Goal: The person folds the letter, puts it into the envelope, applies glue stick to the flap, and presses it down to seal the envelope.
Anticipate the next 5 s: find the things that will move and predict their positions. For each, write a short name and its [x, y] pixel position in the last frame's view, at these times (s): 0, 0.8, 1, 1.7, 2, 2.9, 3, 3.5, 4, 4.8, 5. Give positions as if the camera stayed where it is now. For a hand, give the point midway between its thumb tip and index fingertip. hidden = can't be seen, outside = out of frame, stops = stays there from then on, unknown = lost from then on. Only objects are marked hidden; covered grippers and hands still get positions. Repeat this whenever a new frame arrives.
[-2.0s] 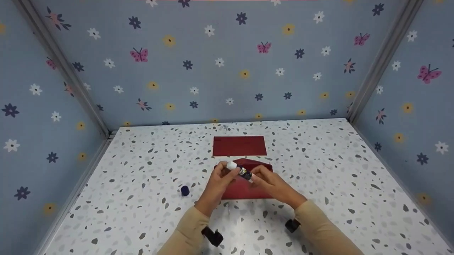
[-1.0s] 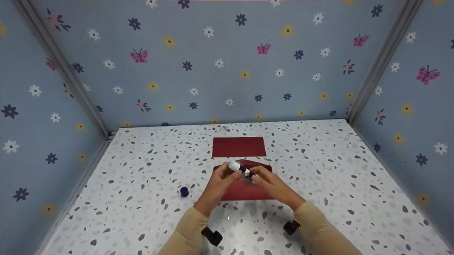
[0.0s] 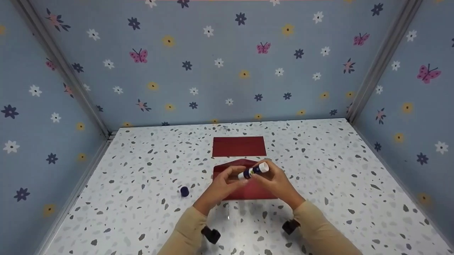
glue stick: [253, 171] [264, 165] [267, 165] [271, 168] [268, 169] [256, 169] [254, 169] [245, 170] [236, 170] [222, 173] [219, 173]
left hand: [241, 172] [229, 197] stops
right hand: [248, 168] [257, 162] [260, 162] [264, 166] [262, 167] [251, 167] [249, 168] [240, 168] [232, 168] [217, 170] [214, 170]

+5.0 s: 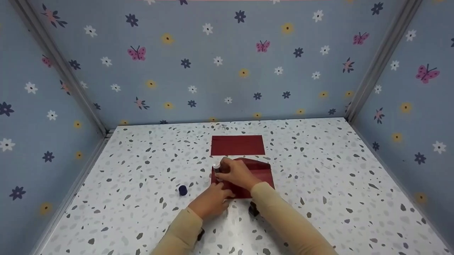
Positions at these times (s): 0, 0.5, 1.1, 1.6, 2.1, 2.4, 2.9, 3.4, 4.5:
glue stick: [218, 171] [215, 171] [221, 167] [229, 168] [240, 168] [246, 169] [254, 169] [265, 167] [274, 163]
right hand: [213, 169] [211, 169] [215, 161] [223, 163] [234, 165] [239, 166] [247, 164] [258, 164] [267, 161]

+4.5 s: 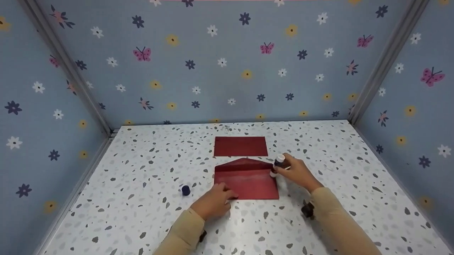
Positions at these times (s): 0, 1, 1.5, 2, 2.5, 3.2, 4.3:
glue stick: [277, 165] [277, 158] [265, 160] [254, 165] [248, 165] [243, 164] [243, 165]
left hand: [229, 197] [229, 188] [241, 170] [245, 163] [241, 160] stops
right hand: [271, 163] [272, 153] [261, 158] [250, 163] [247, 164] [243, 173] [238, 174]

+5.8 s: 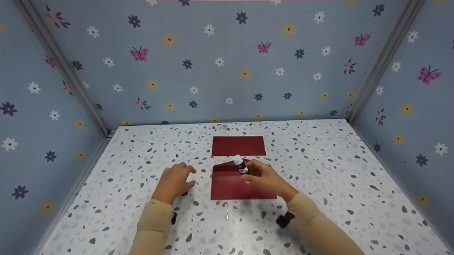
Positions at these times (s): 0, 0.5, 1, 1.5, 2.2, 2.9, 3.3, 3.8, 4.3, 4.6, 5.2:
glue stick: [241, 165] [241, 165] [243, 165] [242, 169] [240, 174] [241, 176] [242, 178] [247, 175] [279, 167] [298, 164] [308, 167]
dark blue glue stick cap: [184, 192] [183, 188] [184, 186] [199, 179] [218, 171] [227, 173] [230, 175] [241, 172] [279, 160] [300, 158] [311, 160]
left hand: [191, 175] [182, 185] [184, 185] [198, 175] [214, 168] [224, 171] [228, 172] [226, 171] [215, 176] [211, 177] [208, 177]
right hand: [237, 171] [238, 171] [239, 170] [240, 171] [238, 173] [237, 175] [234, 178] [242, 175] [270, 168] [289, 164] [300, 166]

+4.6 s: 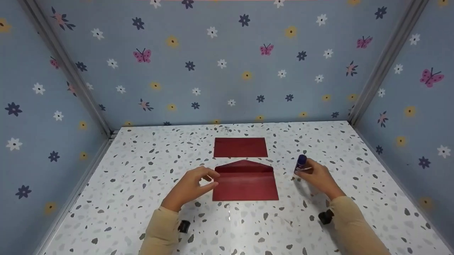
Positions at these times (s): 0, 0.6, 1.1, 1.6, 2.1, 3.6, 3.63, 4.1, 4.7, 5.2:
glue stick: [300, 166] [310, 169] stops
dark blue glue stick cap: [302, 159] [313, 162] stops
left hand: [214, 178] [211, 178] [210, 178] [214, 171] [225, 168] [233, 180] [233, 180] [233, 182] [238, 181] [241, 183]
right hand: [291, 165] [302, 168] [304, 158] [294, 148] [261, 164] [252, 180] [253, 180] [254, 182] [245, 185] [243, 185]

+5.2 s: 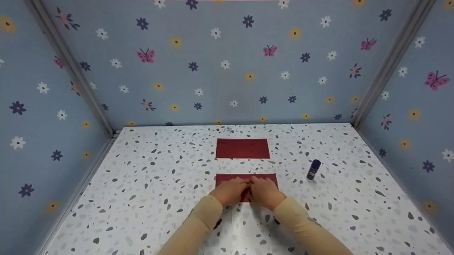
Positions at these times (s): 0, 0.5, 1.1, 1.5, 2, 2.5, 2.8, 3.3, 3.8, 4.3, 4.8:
red envelope: [247, 188] [246, 187] [247, 188] [246, 188] [246, 188] [247, 188] [247, 188] [247, 188] [246, 188] [245, 180] [245, 173]
left hand: [243, 185] [242, 185] [241, 188] [243, 187] [242, 187] [235, 187] [232, 187] [230, 186] [232, 196] [231, 191] [231, 183]
right hand: [245, 187] [246, 185] [245, 185] [246, 185] [248, 184] [252, 184] [255, 183] [256, 183] [261, 195] [255, 188] [253, 178]

